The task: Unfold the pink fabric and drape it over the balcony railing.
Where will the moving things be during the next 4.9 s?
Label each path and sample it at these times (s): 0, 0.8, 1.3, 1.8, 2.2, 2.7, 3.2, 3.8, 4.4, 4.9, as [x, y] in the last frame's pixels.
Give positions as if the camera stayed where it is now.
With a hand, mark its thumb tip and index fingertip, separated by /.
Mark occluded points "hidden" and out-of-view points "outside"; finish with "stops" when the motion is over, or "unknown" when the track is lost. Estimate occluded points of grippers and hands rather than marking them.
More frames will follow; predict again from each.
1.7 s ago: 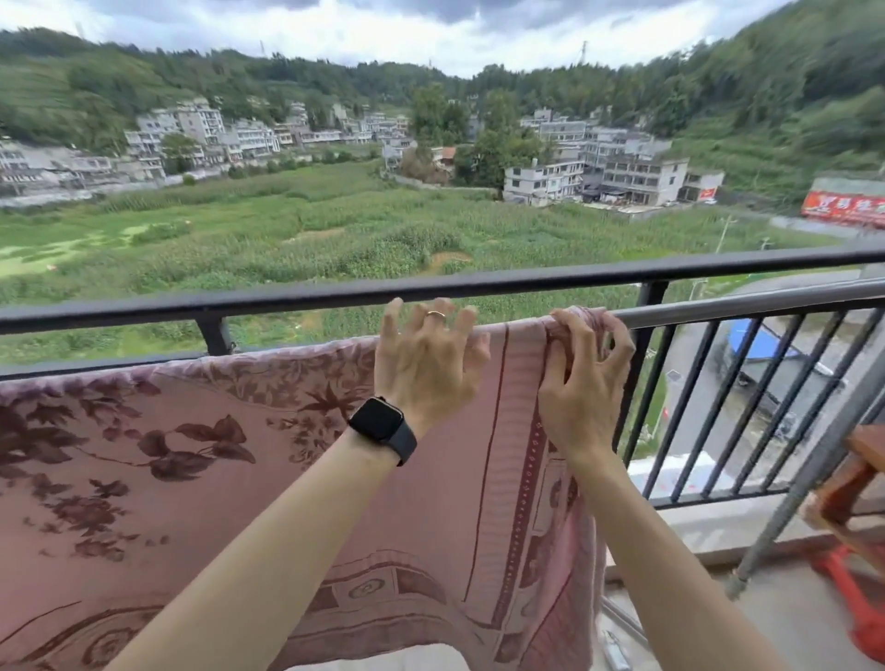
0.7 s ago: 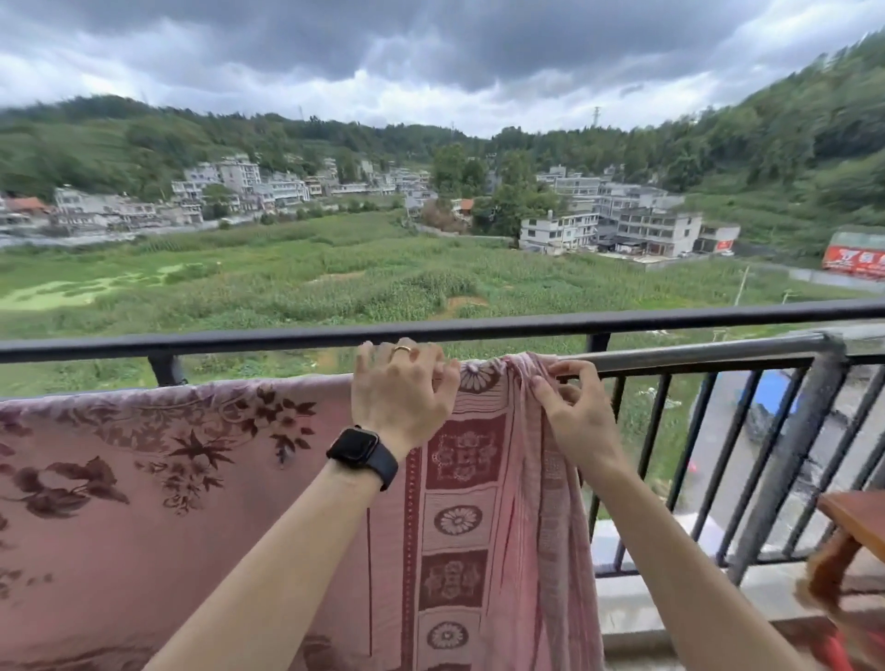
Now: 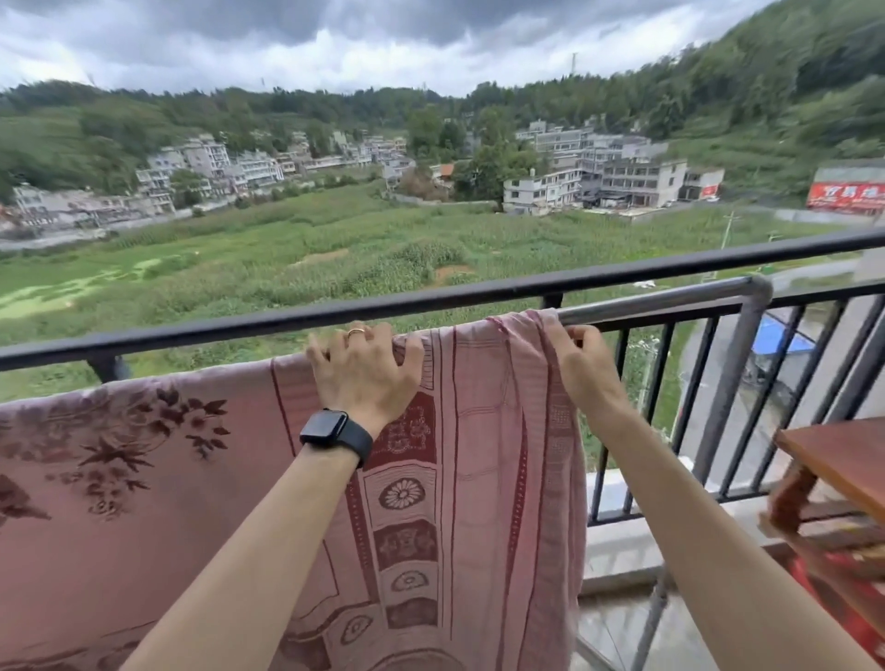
pink floral fabric sheet: [235, 484] [313, 457] [423, 431] [444, 438] [444, 432] [514, 441] [595, 405] [703, 398] [714, 392] [704, 397]
left hand: [410, 333]/[387, 338] [477, 329]/[443, 341] [559, 311]/[530, 322] [558, 308]/[530, 319] [557, 310]/[529, 317] [583, 304]/[557, 317] [708, 285]/[671, 288] [752, 298]/[756, 311] [767, 264]/[777, 262] [778, 270]/[752, 279]
right hand: [547, 313]/[547, 340] [606, 333]/[592, 352] [753, 279]/[748, 289] [623, 304]/[636, 300] [691, 317]/[688, 330] [718, 335]/[712, 352] [737, 270]/[731, 282] [763, 309]/[760, 304] [795, 311]/[790, 325] [775, 301]/[770, 313]

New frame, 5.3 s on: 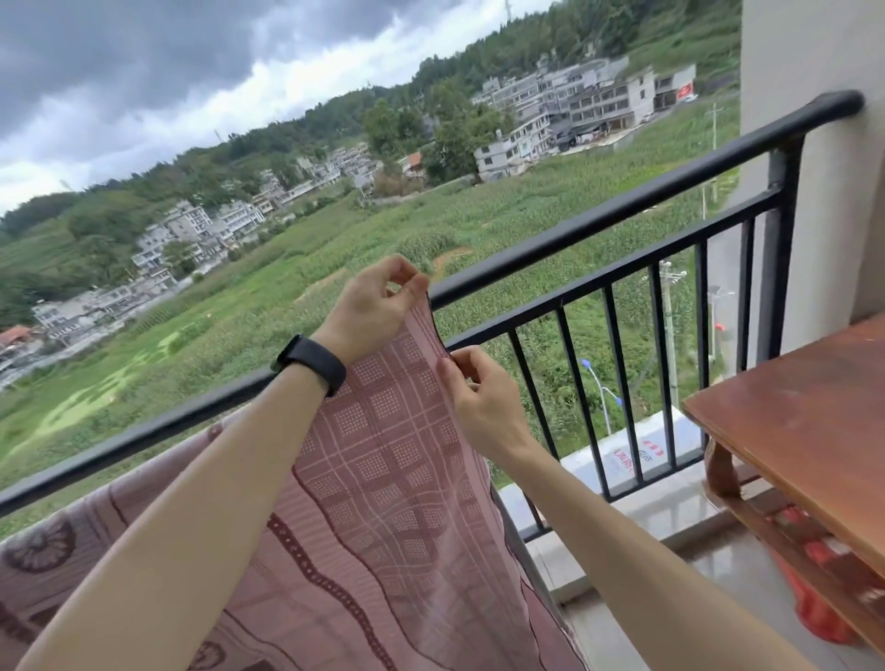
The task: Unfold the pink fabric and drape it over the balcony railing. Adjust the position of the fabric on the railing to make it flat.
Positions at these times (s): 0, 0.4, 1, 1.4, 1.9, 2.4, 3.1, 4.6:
pink floral fabric sheet: [304, 533] [320, 553] [330, 580] [334, 577] [301, 556] [277, 556] [228, 622] [121, 591]
left hand: [428, 279]/[424, 288] [447, 353]/[427, 355] [454, 341]/[443, 334] [478, 330]/[473, 318] [515, 486]/[492, 502] [507, 508]/[499, 546] [548, 605]/[522, 594] unknown
right hand: [441, 361]/[438, 374] [451, 476]/[463, 456] [512, 479]/[520, 492] [526, 463]/[531, 477] [508, 485]/[519, 445] [519, 496]/[520, 451] [553, 551]/[559, 544] outside

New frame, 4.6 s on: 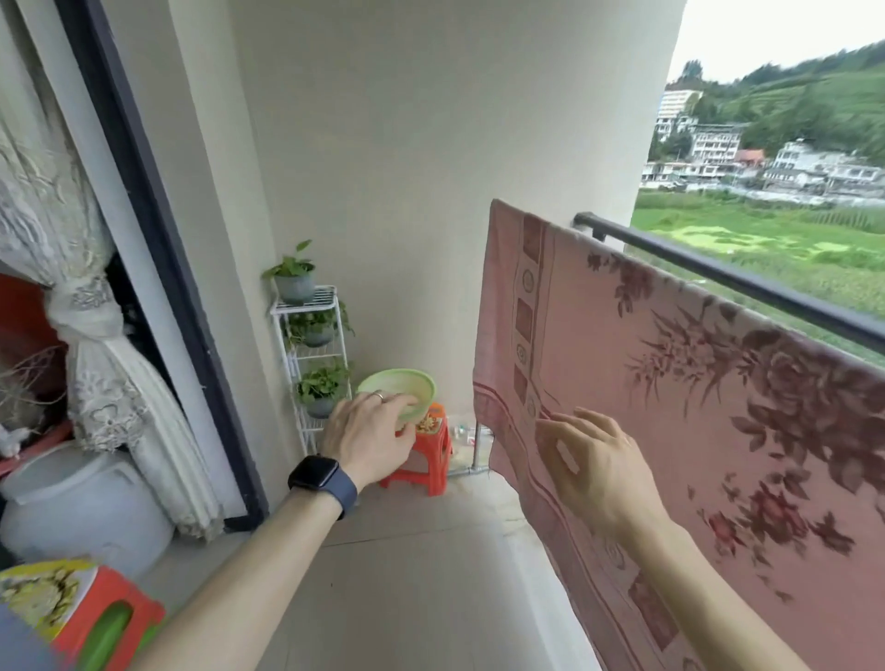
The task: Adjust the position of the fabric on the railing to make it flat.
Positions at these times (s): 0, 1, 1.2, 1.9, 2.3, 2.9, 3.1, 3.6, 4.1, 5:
pink floral fabric sheet: [705, 443] [705, 443] [535, 284] [522, 305] [522, 307] [524, 311] [524, 309] [514, 286] [516, 297] [517, 295]
left hand: [410, 419]/[415, 396] [449, 233]/[453, 227] [474, 227]/[473, 220] [495, 221]/[492, 220] [490, 222]/[489, 222] [500, 214]/[504, 217] [495, 210]/[491, 217] [492, 184]/[493, 186] [493, 196]/[494, 198] [497, 193]/[499, 196]
right hand: [549, 452]/[538, 433] [485, 230]/[493, 220] [498, 217]/[514, 201] [518, 217]/[518, 212] [517, 225]/[518, 221] [508, 244]/[510, 242] [511, 250]/[511, 246] [505, 203]/[521, 200] stops

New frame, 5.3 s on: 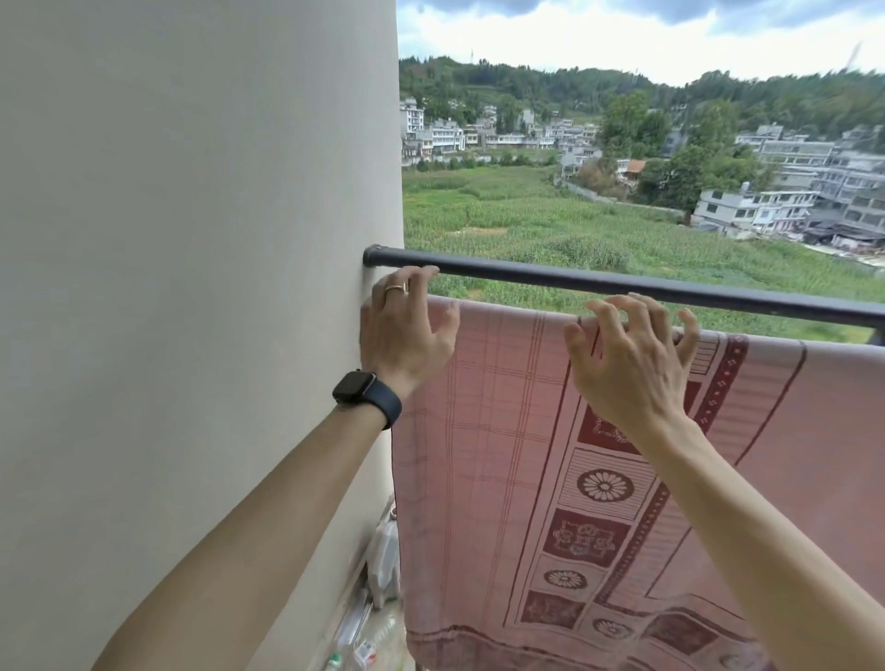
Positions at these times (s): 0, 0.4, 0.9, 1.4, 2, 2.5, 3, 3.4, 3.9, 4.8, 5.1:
pink floral fabric sheet: [643, 498] [691, 514] [711, 520] [848, 543] outside outside [762, 479] stops
left hand: [449, 302]/[433, 275] [470, 331]/[467, 295] [430, 301]/[421, 305] [700, 342]/[685, 333] [875, 377]/[824, 345] outside/[882, 338] outside outside outside unknown
right hand: [574, 326]/[593, 311] [627, 349]/[648, 311] [754, 339]/[754, 348] outside outside outside outside outside unknown

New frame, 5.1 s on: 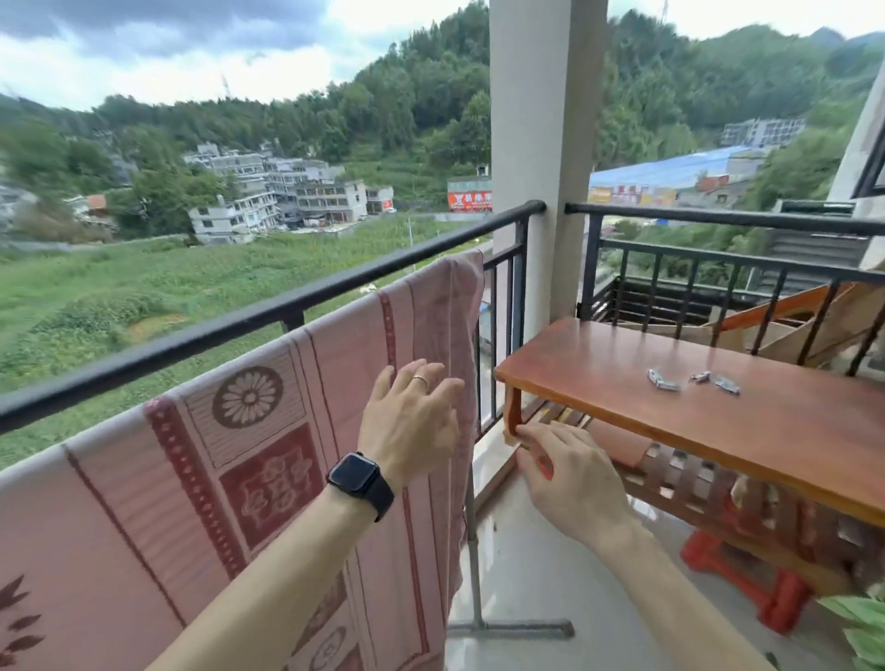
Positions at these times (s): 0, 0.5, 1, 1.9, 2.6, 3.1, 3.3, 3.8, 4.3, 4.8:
pink floral fabric sheet: [249, 512] [397, 408] [412, 384] [370, 433] [423, 378] [477, 297] [472, 292] [442, 338] [444, 342] [448, 336]
left hand: [450, 410]/[460, 384] [470, 266]/[446, 248] [466, 245]/[454, 245] [495, 406]/[495, 419] [486, 363]/[485, 380] [443, 255]/[417, 258] [450, 254]/[425, 260] [462, 339]/[471, 346] [471, 330]/[479, 337] [474, 327]/[463, 327]
right hand: [523, 450]/[519, 429] [496, 342]/[497, 332] [482, 335]/[486, 340] [478, 390]/[456, 379] [469, 362]/[459, 370] [433, 255]/[447, 273] [430, 257]/[440, 282] [451, 350]/[451, 351] [456, 363]/[460, 365] [471, 352]/[456, 353]

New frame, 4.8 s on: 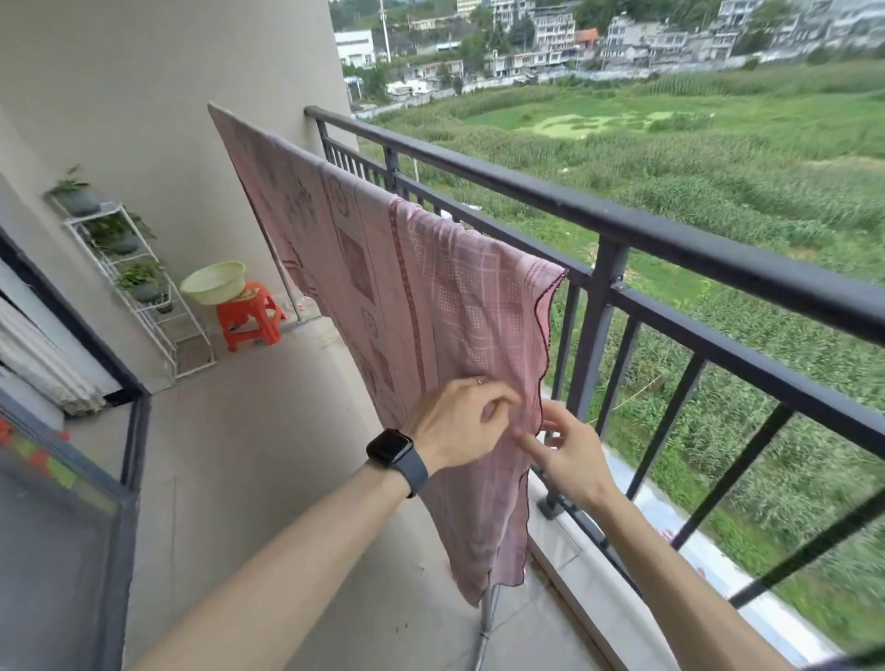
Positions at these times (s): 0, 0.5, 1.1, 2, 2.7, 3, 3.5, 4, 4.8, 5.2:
pink floral fabric sheet: [387, 304] [418, 332] [420, 335] [374, 333] [379, 305] [370, 295] [351, 295] [520, 297] stops
left hand: [507, 405]/[520, 395] [575, 258]/[558, 257] [599, 255]/[582, 248] [552, 251]/[536, 242] [574, 253]/[566, 250] [573, 254]/[556, 253] [529, 265]/[535, 243] [343, 376]/[365, 357] [181, 268]/[189, 259] [151, 218]/[157, 211]
right hand: [513, 436]/[514, 413] [516, 431]/[531, 442] [519, 451]/[538, 474] [511, 441]/[532, 453] [530, 418]/[522, 431] [534, 424]/[532, 445] [538, 433]/[539, 433] [379, 434]/[381, 428] [211, 248]/[211, 245] [179, 202]/[176, 197]

